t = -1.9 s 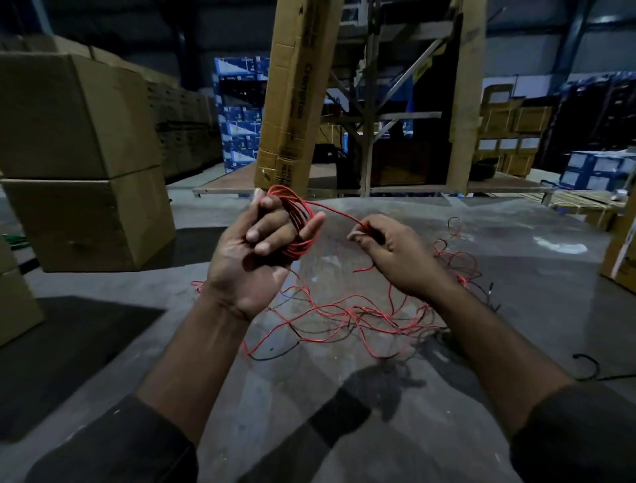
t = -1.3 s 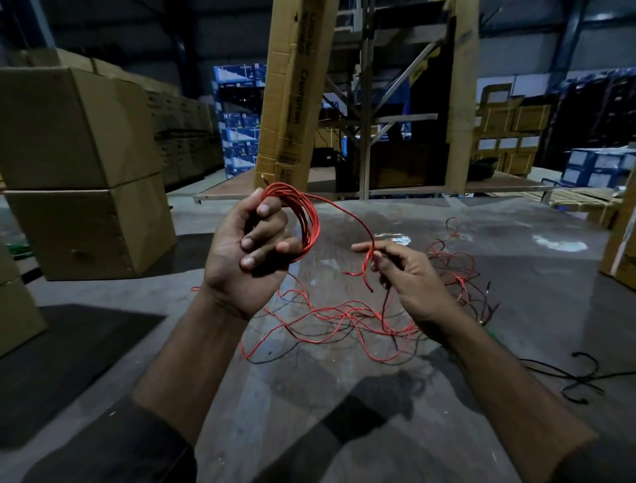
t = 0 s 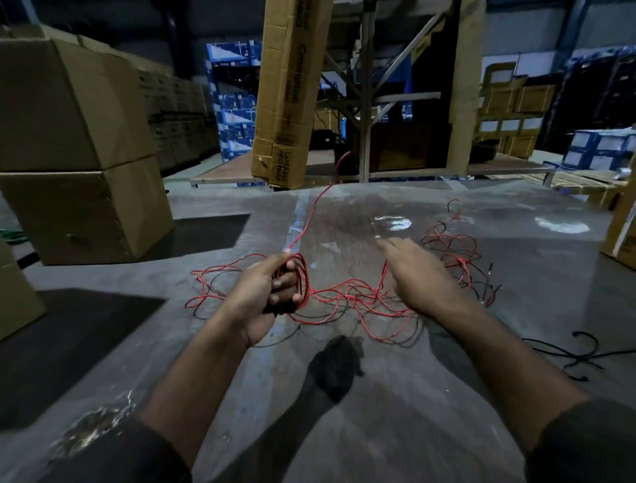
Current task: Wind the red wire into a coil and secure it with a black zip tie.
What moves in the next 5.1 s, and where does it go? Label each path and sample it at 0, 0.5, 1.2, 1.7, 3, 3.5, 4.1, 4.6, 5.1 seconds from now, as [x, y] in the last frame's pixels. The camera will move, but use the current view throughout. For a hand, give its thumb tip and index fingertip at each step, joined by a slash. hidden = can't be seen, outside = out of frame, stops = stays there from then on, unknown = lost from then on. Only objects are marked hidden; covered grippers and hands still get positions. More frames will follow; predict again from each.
red wire coil: [299, 281] [325, 297] [319, 288] [300, 272] [358, 312] [360, 315] [358, 325] [338, 309] [338, 304]
left hand: [291, 248]/[291, 266] [322, 269]/[321, 289] [292, 261]/[293, 275] [288, 248]/[332, 271] [343, 280]/[342, 316] [359, 295]/[342, 300] [350, 297]/[355, 287] [331, 288]/[333, 299] [331, 290]/[333, 302]
right hand: [403, 265]/[377, 237] [387, 259]/[373, 244] [381, 281]/[390, 286] [341, 352]/[336, 345] [368, 275]/[366, 291] [374, 265]/[365, 292] [351, 287]/[345, 286] [348, 317]/[353, 300] [347, 318]/[353, 317]

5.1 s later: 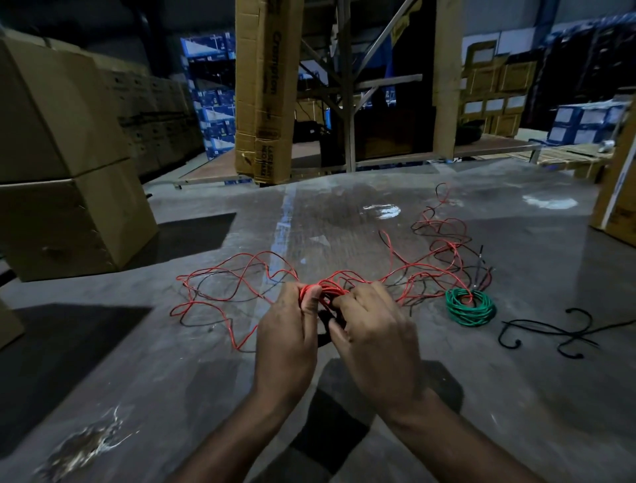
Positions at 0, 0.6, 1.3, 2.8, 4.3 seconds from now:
red wire coil: [324, 302] [326, 301] [338, 308] [492, 347] [354, 279]
black zip tie: [535, 328] [535, 328] [535, 328] [535, 328] [399, 270]
left hand: [315, 287]/[320, 299] [316, 282]/[314, 303] [325, 281]/[338, 306] [489, 310]/[483, 347] [338, 264]/[343, 275]
right hand: [335, 315]/[340, 314] [335, 307]/[337, 304] [342, 306]/[339, 299] [494, 304]/[493, 316] [429, 286]/[419, 275]

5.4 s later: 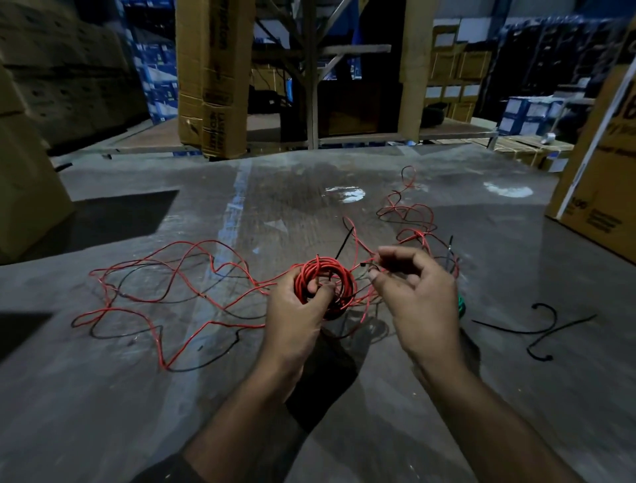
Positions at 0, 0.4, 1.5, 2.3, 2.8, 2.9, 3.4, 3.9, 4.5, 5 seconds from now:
red wire coil: [327, 281] [341, 287] [348, 297] [350, 299] [345, 298] [345, 298] [355, 306] [330, 287] [322, 294] [329, 285]
black zip tie: [343, 247] [365, 261] [379, 270] [379, 274] [374, 278] [370, 278] [380, 285] [383, 278] [376, 305] [355, 266]
left hand: [332, 282]/[331, 275] [337, 291]/[347, 278] [346, 295]/[353, 288] [349, 302]/[353, 296] [339, 301]/[353, 288] [339, 301]/[354, 285] [349, 307]/[370, 291] [333, 279]/[334, 276] [312, 281]/[312, 286] [322, 275]/[329, 276]
right hand: [370, 274]/[377, 252] [380, 269]/[385, 258] [395, 274]/[392, 259] [393, 275]/[387, 264] [373, 293]/[379, 284] [369, 294]/[371, 286] [378, 278]/[378, 277] [433, 262]/[436, 266] [424, 262]/[434, 266] [400, 269]/[400, 264]

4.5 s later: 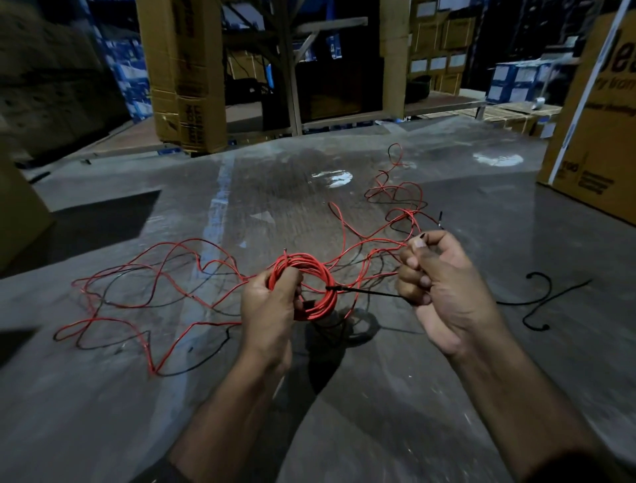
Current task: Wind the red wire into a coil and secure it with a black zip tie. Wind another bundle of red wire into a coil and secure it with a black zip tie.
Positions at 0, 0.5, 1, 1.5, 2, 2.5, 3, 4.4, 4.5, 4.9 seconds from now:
red wire coil: [306, 284] [311, 274] [399, 303] [457, 331] stops
black zip tie: [363, 291] [336, 252] [432, 286] [474, 305] [483, 304] [492, 304] stops
long loose red wire: [243, 281] [243, 281] [243, 281] [243, 281] [243, 281] [327, 265] [312, 273] [263, 291] [265, 291] [266, 282]
left hand: [297, 272]/[296, 277] [305, 264]/[312, 265] [384, 306]/[394, 304] [362, 316]/[357, 293] [288, 268]/[290, 270] [314, 276]/[312, 295] [256, 221]/[295, 236] [79, 212]/[129, 199] [126, 251]/[165, 263] [190, 311]/[185, 351]
right hand: [410, 241]/[420, 245] [384, 251]/[386, 246] [421, 312]/[428, 296] [471, 324]/[476, 316] [461, 276]/[448, 269] [418, 257]/[415, 257] [310, 228]/[303, 214] [295, 211]/[292, 242] [318, 198]/[309, 229] [329, 181]/[321, 211]

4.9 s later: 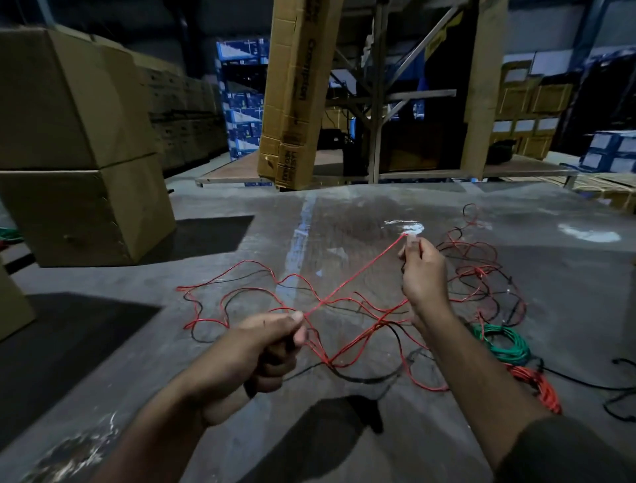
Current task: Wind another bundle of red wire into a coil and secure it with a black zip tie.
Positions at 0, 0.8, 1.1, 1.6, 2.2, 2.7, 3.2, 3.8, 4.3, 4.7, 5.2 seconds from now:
long loose red wire: [353, 307] [318, 278] [355, 285] [332, 267] [324, 280] [349, 288] [297, 270] [342, 295] [295, 264] [327, 289] [313, 256]
left hand: [303, 314]/[298, 343] [284, 236]/[304, 225] [335, 270]/[352, 282] [278, 217]/[306, 197] [315, 271]/[320, 284] [328, 263]/[373, 265] [262, 220]/[277, 217] [321, 254]/[328, 289] [267, 206]/[311, 223] [337, 283]/[317, 307] [289, 224]/[302, 220]
right hand: [413, 233]/[402, 257] [333, 300]/[338, 317] [373, 261]/[375, 284] [340, 310]/[362, 330] [348, 285]/[347, 300] [363, 277]/[364, 293] [337, 331]/[334, 338] [365, 275]/[363, 294] [331, 348]/[326, 343] [362, 275]/[353, 276] [334, 316]/[335, 326]

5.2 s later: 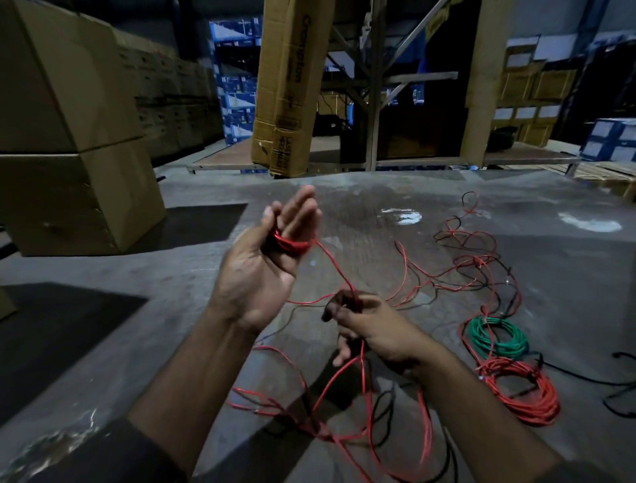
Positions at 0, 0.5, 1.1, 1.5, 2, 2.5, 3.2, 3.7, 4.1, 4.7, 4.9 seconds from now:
long loose red wire: [303, 245] [295, 262] [298, 228] [260, 221] [337, 271] [249, 218] [330, 253] [281, 229] [335, 279] [273, 223] [299, 246]
left hand: [276, 211]/[290, 206] [301, 263]/[307, 277] [274, 208]/[285, 202] [273, 222]/[295, 228] [327, 252]/[359, 258] [204, 190]/[267, 195] [269, 203]/[370, 241] [239, 196]/[303, 204] [300, 227]/[369, 287] [235, 188]/[279, 183] [329, 248]/[330, 266]
right hand: [325, 309]/[327, 319] [351, 268]/[341, 280] [333, 286]/[337, 296] [322, 299]/[313, 315] [376, 249]/[377, 279] [308, 334]/[314, 343] [378, 248]/[362, 273] [311, 317]/[303, 323] [375, 249]/[378, 263] [331, 312]/[334, 315] [344, 275]/[344, 283]

